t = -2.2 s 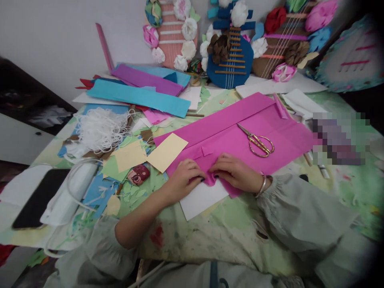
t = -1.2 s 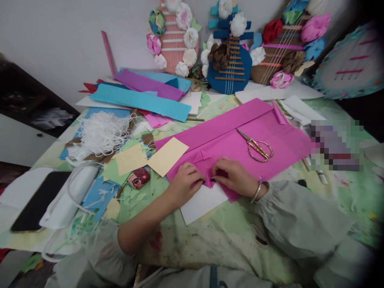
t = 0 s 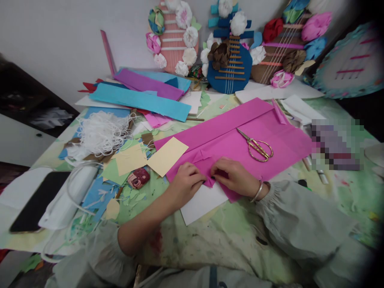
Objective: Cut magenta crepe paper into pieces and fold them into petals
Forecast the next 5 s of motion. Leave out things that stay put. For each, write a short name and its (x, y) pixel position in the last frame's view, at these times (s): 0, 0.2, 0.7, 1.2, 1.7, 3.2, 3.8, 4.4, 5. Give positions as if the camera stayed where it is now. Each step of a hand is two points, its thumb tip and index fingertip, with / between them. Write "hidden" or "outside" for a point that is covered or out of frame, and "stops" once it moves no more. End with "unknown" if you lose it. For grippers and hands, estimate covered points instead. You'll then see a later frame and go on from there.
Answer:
left hand: (205, 180)/(209, 180) (205, 180)/(208, 180) (205, 180)/(208, 180) (204, 182)/(208, 181) (203, 196)/(208, 183) (205, 202)/(210, 189) (204, 199)/(210, 186) (203, 199)/(213, 187) (201, 200)/(213, 187)
right hand: (215, 174)/(213, 177) (214, 174)/(213, 177) (213, 175)/(212, 178) (214, 175)/(212, 178) (214, 175)/(213, 179) (212, 174)/(212, 178) (212, 174)/(212, 178) (213, 173)/(211, 176) (215, 169)/(218, 167)

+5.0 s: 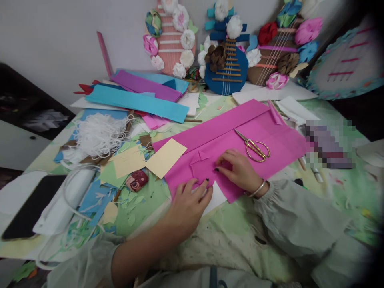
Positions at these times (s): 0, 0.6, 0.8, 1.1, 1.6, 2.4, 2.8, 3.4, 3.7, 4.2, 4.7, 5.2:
small magenta crepe paper piece: (202, 170) (202, 171) (202, 170) (202, 172) (202, 173) (203, 172) (203, 172) (204, 173) (204, 176) (204, 182) (203, 174) (202, 169)
left hand: (200, 201)/(211, 188) (199, 201)/(211, 188) (199, 200)/(211, 187) (197, 199)/(210, 187) (198, 201)/(205, 187) (199, 201)/(200, 184) (199, 200)/(197, 183) (198, 199)/(198, 184) (188, 189)/(195, 180) (189, 184)/(193, 183) (189, 177)/(194, 174) (192, 179)/(197, 176)
right hand: (214, 170)/(216, 167) (214, 172)/(220, 170) (214, 170)/(221, 169) (215, 185)/(205, 184) (221, 199)/(206, 186) (218, 200)/(206, 191) (218, 200)/(207, 191) (218, 200)/(207, 192) (218, 198)/(213, 197) (219, 198)/(213, 193) (217, 178)/(211, 175) (221, 172)/(213, 172)

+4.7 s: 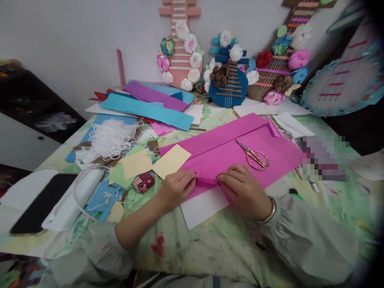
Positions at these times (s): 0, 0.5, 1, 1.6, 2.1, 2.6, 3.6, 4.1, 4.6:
right hand: (221, 182)/(215, 179) (224, 177)/(216, 177) (223, 173)/(216, 172) (223, 176)/(217, 178) (222, 176)/(218, 178) (220, 175)/(218, 176) stops

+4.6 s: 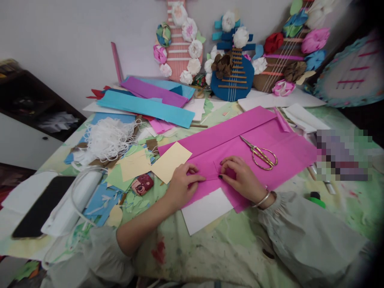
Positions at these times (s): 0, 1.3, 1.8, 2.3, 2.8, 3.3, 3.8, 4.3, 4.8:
small magenta crepe paper piece: (208, 172) (208, 173) (207, 173) (203, 174) (211, 164) (208, 175) stops
left hand: (196, 180)/(206, 180) (200, 191)/(206, 181) (199, 195)/(203, 186) (198, 190)/(201, 184) (205, 192)/(193, 175) (194, 181)/(196, 182) (198, 184)/(202, 180) (198, 184)/(201, 183) (196, 181)/(198, 183)
right hand: (222, 174)/(222, 175) (222, 183)/(217, 180) (225, 173)/(216, 172) (197, 169)/(198, 168) (217, 148)/(211, 145) (225, 175)/(218, 169) (221, 175)/(214, 177) (222, 173)/(215, 174) (221, 173)/(219, 173)

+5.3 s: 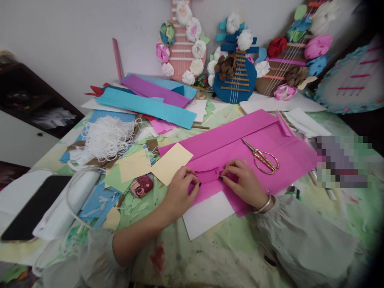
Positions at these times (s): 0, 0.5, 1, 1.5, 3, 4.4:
left hand: (197, 183)/(198, 184) (197, 181)/(197, 184) (197, 181)/(197, 183) (198, 182)/(203, 180) (198, 178)/(200, 169) (196, 180)/(200, 173)
right hand: (223, 176)/(222, 177) (222, 176)/(223, 177) (222, 176)/(223, 177) (222, 176)/(217, 177) (221, 179)/(217, 180) (215, 173)/(216, 172)

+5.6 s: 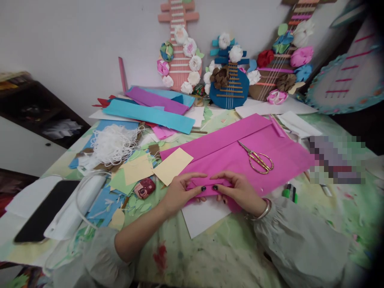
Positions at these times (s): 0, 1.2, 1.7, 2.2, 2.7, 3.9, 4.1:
left hand: (207, 188)/(206, 176) (204, 185)/(201, 174) (199, 188)/(203, 182) (195, 186)/(199, 184) (203, 186)/(196, 175) (203, 187)/(200, 183) (205, 188)/(201, 184)
right hand: (213, 186)/(210, 179) (217, 183)/(215, 181) (223, 183)/(218, 180) (227, 184)/(222, 185) (216, 184)/(220, 182) (216, 187)/(216, 180) (215, 187)/(214, 181)

